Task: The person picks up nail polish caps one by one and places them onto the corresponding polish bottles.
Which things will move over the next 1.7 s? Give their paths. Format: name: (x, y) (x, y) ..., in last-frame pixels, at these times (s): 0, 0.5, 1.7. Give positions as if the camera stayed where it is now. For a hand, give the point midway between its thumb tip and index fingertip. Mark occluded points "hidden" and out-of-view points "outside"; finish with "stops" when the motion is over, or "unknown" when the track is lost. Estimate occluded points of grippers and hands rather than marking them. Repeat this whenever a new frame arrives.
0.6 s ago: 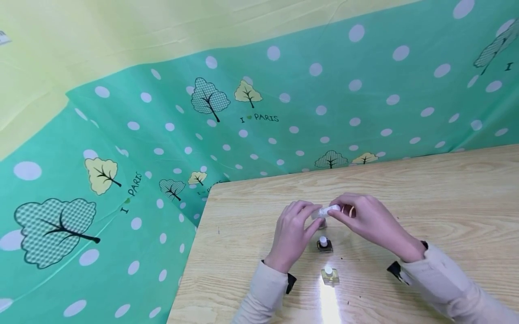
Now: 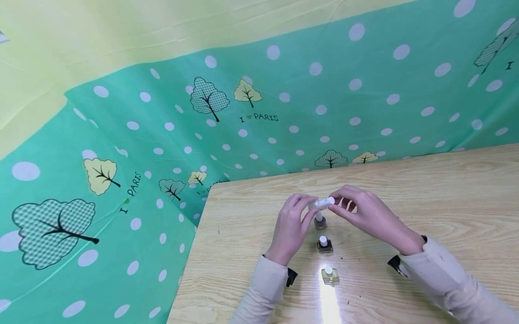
pale nail polish bottle with white cap: (320, 204) (315, 201) (309, 206)
left hand: (317, 206) (311, 203) (304, 208)
right hand: (327, 207) (331, 205) (349, 211)

